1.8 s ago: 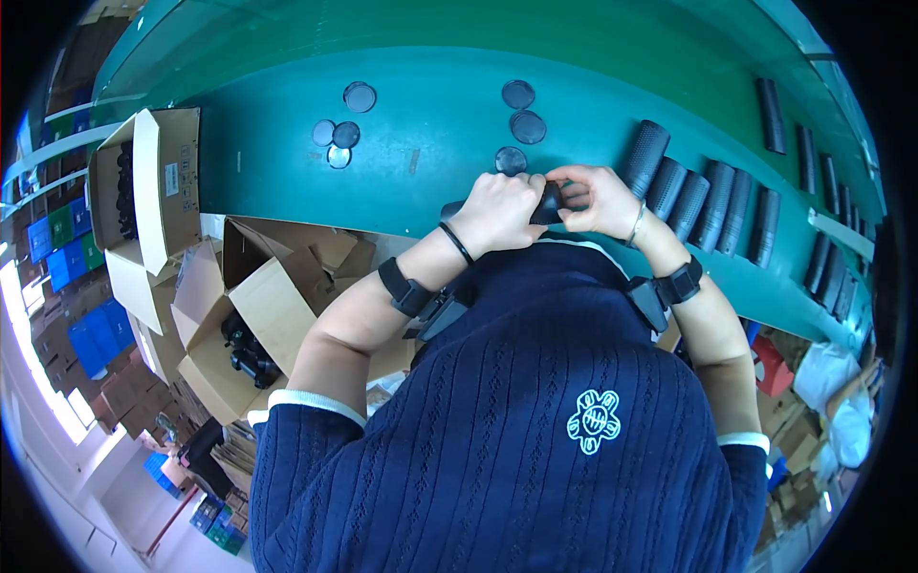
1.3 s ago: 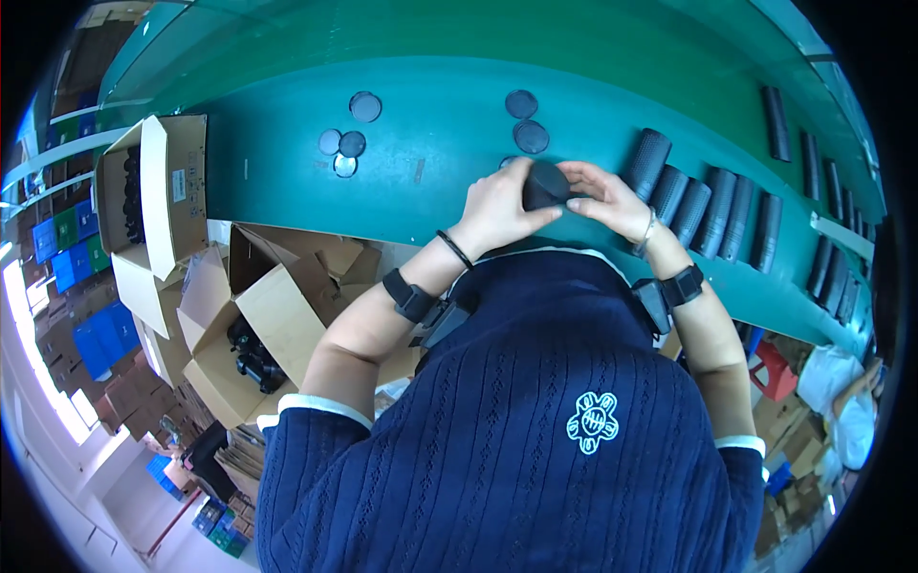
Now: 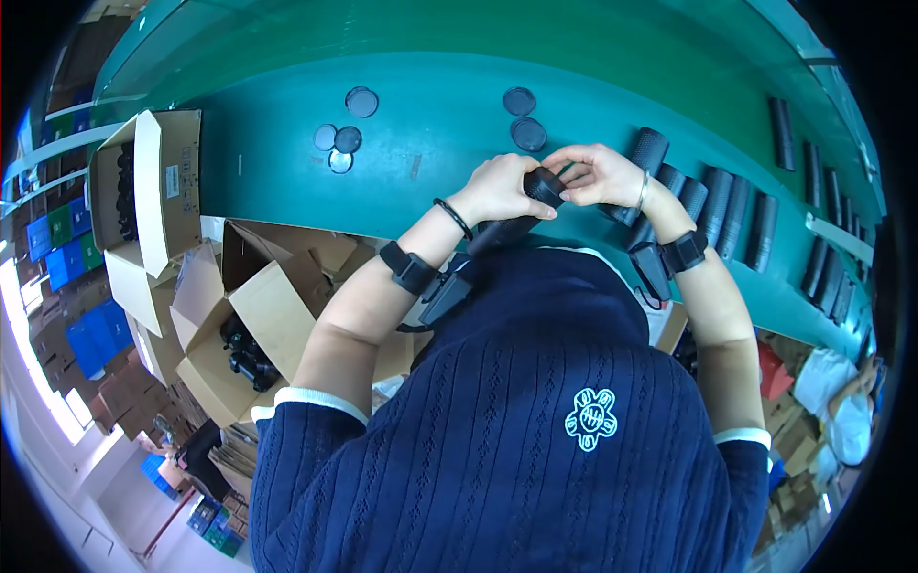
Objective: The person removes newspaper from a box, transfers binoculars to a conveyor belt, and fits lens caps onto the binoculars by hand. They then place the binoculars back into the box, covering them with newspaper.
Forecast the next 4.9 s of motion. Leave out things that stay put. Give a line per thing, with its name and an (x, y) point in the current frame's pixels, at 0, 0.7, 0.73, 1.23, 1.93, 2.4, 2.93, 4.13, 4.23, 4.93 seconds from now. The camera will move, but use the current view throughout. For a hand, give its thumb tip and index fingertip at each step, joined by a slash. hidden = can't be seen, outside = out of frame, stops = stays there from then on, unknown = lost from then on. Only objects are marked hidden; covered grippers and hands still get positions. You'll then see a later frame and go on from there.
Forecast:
black tube case: (512, 215) (517, 222) (513, 221) (512, 222) (521, 221) (477, 198) (485, 197) (550, 208) (551, 209) (541, 210)
round black cap: (545, 186) (554, 208) (549, 206) (546, 204) (555, 211) (572, 145) hidden (574, 149) stops
round black cap: hidden hidden hidden hidden hidden hidden (531, 138) (564, 197) (567, 198) (566, 205)
left hand: (552, 215)/(539, 183) (549, 238)/(551, 203) (547, 235)/(548, 201) (546, 233)/(539, 204) (547, 240)/(541, 206) (494, 199)/(496, 155) (505, 205)/(513, 152) (567, 236)/(563, 174) (572, 236)/(564, 177) (574, 227)/(563, 185)
right hand: (566, 195)/(543, 165) (577, 197)/(561, 187) (575, 197)/(559, 185) (565, 214)/(553, 187) (568, 197)/(557, 189) (567, 127)/(567, 123) (548, 133)/(551, 137) (577, 225)/(565, 175) (579, 225)/(566, 177) (577, 233)/(565, 187)

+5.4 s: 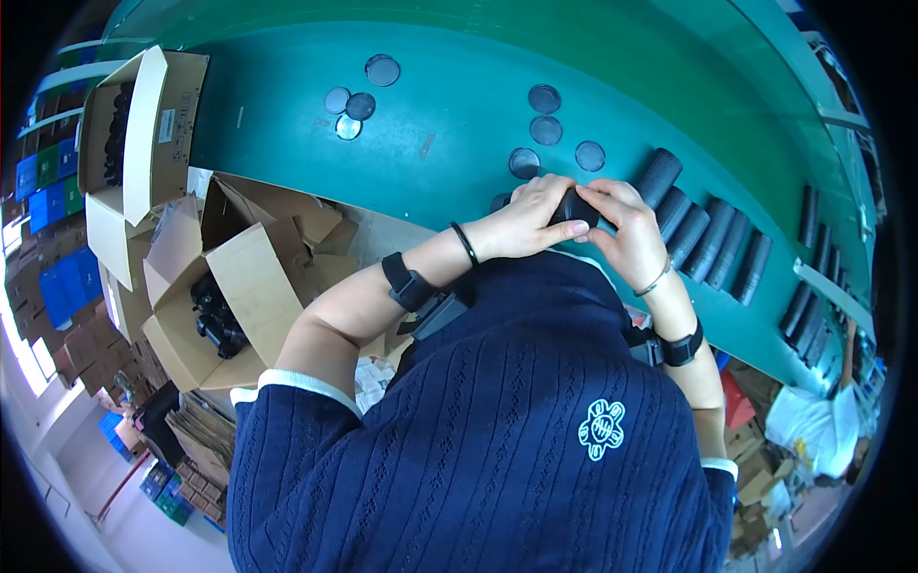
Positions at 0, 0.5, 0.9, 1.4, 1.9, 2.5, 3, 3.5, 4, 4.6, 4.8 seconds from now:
black tube case: (552, 208) (550, 207) (552, 208) (541, 203) (596, 195) (716, 180) (754, 129) stops
black tube case: (656, 179) (656, 179) (656, 179) (656, 179) (656, 179) (656, 179) (638, 198) (637, 214) (633, 237) (612, 197) (604, 216)
round black cap: (578, 208) (574, 209) (569, 210) (547, 213) (538, 162) (654, 122) hidden hidden hidden hidden hidden
round black cap: hidden hidden hidden hidden hidden hidden (642, 163) (638, 215) (628, 234) (620, 185) (611, 192)
left hand: (584, 232)/(575, 186) (577, 230)/(569, 187) (576, 233)/(570, 188) (564, 232)/(558, 166) (560, 169)/(574, 141) (633, 116)/(643, 135) (644, 205)/(641, 148) (632, 245)/(649, 194) (627, 252)/(639, 209) (601, 232)/(614, 165) (601, 234)/(608, 176)
right hand: (586, 234)/(582, 188) (582, 235)/(576, 189) (577, 233)/(568, 189) (555, 208)/(542, 187) (575, 227)/(575, 163) (677, 220)/(710, 177) (731, 139)/(755, 138) (658, 201)/(653, 199) (640, 234)/(642, 216) (602, 217)/(623, 168) (601, 228)/(618, 170)

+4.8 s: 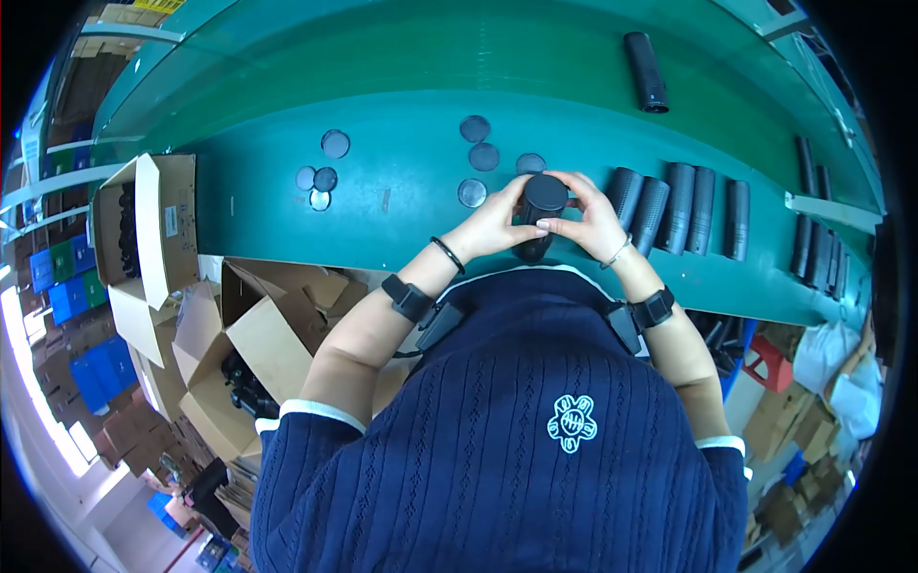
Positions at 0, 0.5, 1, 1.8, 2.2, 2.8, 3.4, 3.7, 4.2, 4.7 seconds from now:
black tube case: (539, 218) (537, 216) (536, 219) (504, 235) (472, 226) (474, 217) (509, 212) (507, 217) stops
round black cap: (531, 163) (531, 163) (531, 163) (531, 163) (531, 163) (538, 177) (557, 203) (556, 207) (554, 211) (551, 213)
round black cap: (545, 193) (554, 207) (550, 210) (531, 228) (555, 188) hidden hidden hidden hidden (549, 185)
left hand: (547, 235)/(542, 180) (554, 239)/(549, 195) (554, 248)/(544, 204) (535, 257)/(518, 224) (516, 234)/(503, 195) (510, 225)/(524, 180) (549, 237)/(554, 186) (558, 247)/(558, 188) (563, 238)/(561, 197) (562, 237)/(562, 198)
right hand: (543, 230)/(545, 171) (543, 238)/(549, 184) (545, 236)/(545, 191) (542, 237)/(532, 221) (559, 176)/(553, 165) (542, 204)/(531, 154) (567, 228)/(549, 184) (565, 233)/(552, 186) (571, 232)/(549, 195) (565, 234)/(546, 198)

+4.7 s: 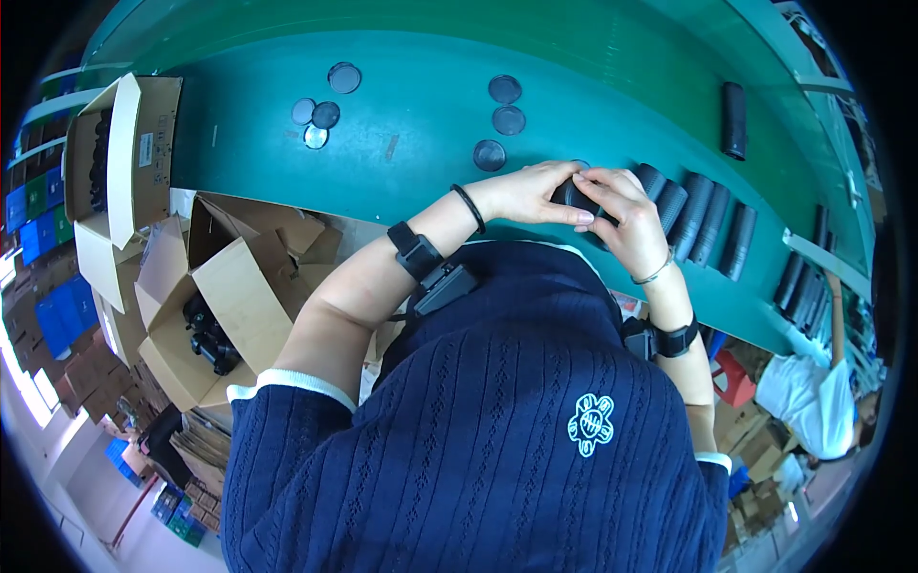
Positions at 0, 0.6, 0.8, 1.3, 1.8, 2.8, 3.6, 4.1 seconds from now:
black tube case: (564, 198) (549, 198) (545, 194) (656, 158) (721, 95) (778, 149) stops
black tube case: (647, 183) (647, 183) (647, 183) (647, 183) (641, 205) (528, 208) stops
round black cap: (579, 196) (559, 208) (551, 202) (601, 123) hidden hidden hidden hidden
round black cap: hidden hidden hidden hidden (642, 177) (558, 189) (560, 200) (555, 208)
left hand: (588, 224)/(590, 183) (568, 223)/(572, 163) (564, 221)/(569, 158) (587, 94)/(611, 103) (646, 201)/(634, 152) (564, 220)/(550, 186) (566, 232)/(558, 198) (552, 241)/(544, 205)
right hand: (590, 221)/(581, 180) (568, 199)/(558, 175) (558, 194)/(551, 176) (596, 213)/(611, 159) (699, 109)/(723, 111) (570, 192)/(559, 169) (576, 209)/(564, 184) (569, 217)/(556, 196)

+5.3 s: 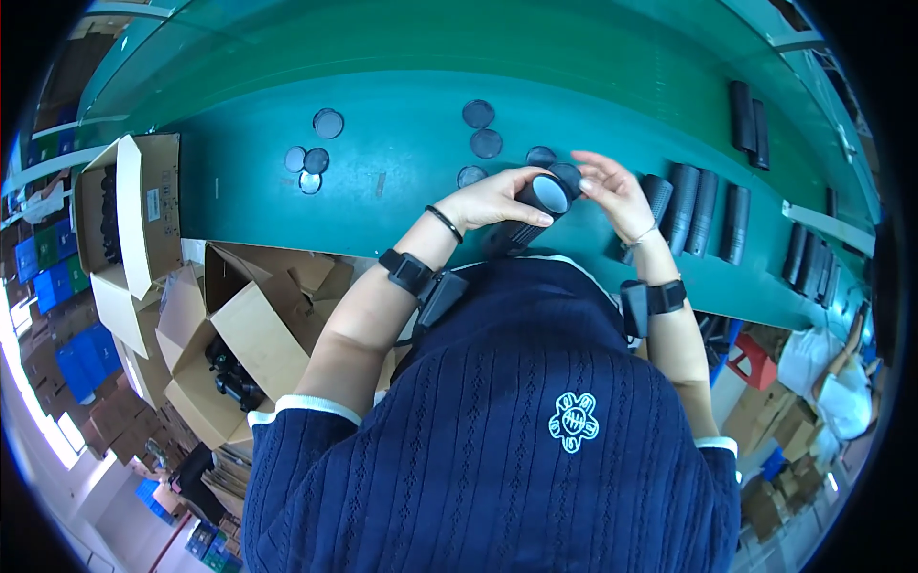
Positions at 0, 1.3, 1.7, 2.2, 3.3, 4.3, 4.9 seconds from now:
round black cap: (565, 179) (570, 205) (568, 208) (559, 221) stops
left hand: (550, 223)/(564, 186) (573, 233)/(573, 195) (577, 231)/(572, 200) (566, 238)/(566, 185) (572, 250)/(567, 202) (573, 240)/(568, 205) (572, 241)/(566, 207)
right hand: (580, 186)/(573, 155) (574, 239)/(568, 185) (575, 239)/(568, 189) (565, 218)/(556, 190) (578, 244)/(565, 192) unknown

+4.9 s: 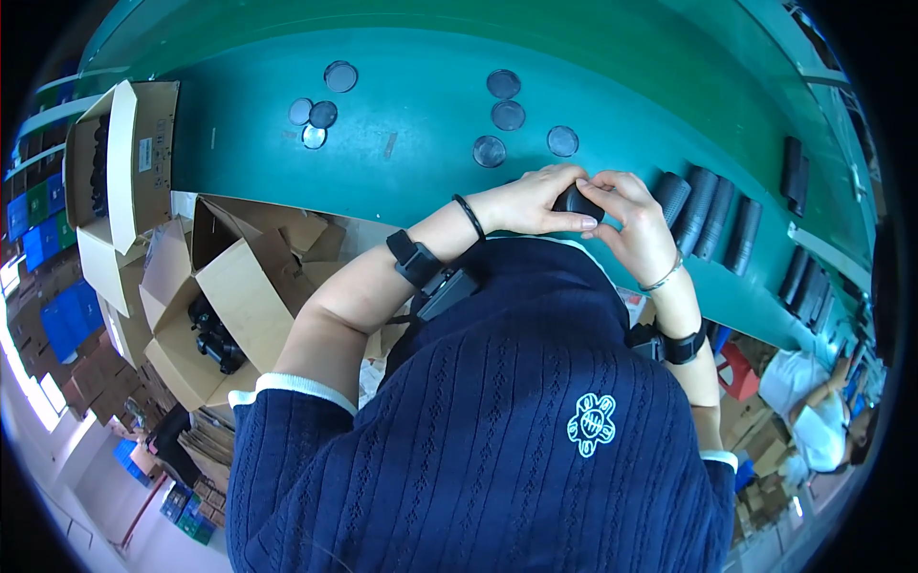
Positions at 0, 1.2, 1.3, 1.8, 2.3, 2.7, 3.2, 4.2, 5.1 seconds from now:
black tube case: (565, 203) (661, 180) (711, 184) (768, 125) (788, 112) stops
black tube case: (670, 198) (670, 198) (670, 198) (656, 210) (637, 195) (641, 215) (656, 169) (691, 57) (750, 88)
black tube case: (696, 209) (696, 209) (696, 209) (696, 209) (696, 209) (696, 209) (696, 209) (696, 209) (619, 191)
round black cap: (582, 202) (562, 146) (615, 134) hidden hidden hidden hidden hidden hidden
left hand: (590, 227)/(585, 191) (589, 150)/(595, 119) (621, 118)/(637, 117) (669, 209)/(657, 155) (624, 224)/(641, 182) (630, 231)/(640, 204) (623, 160)/(643, 137) (591, 146)/(593, 130) (626, 221)/(636, 172)
right hand: (593, 231)/(584, 185) (584, 213)/(596, 159) (603, 228)/(622, 169) (727, 136)/(753, 136) (677, 140)/(673, 142) (647, 205)/(650, 199) (621, 211)/(647, 167) (682, 78)/(707, 73) (659, 191)/(648, 172)

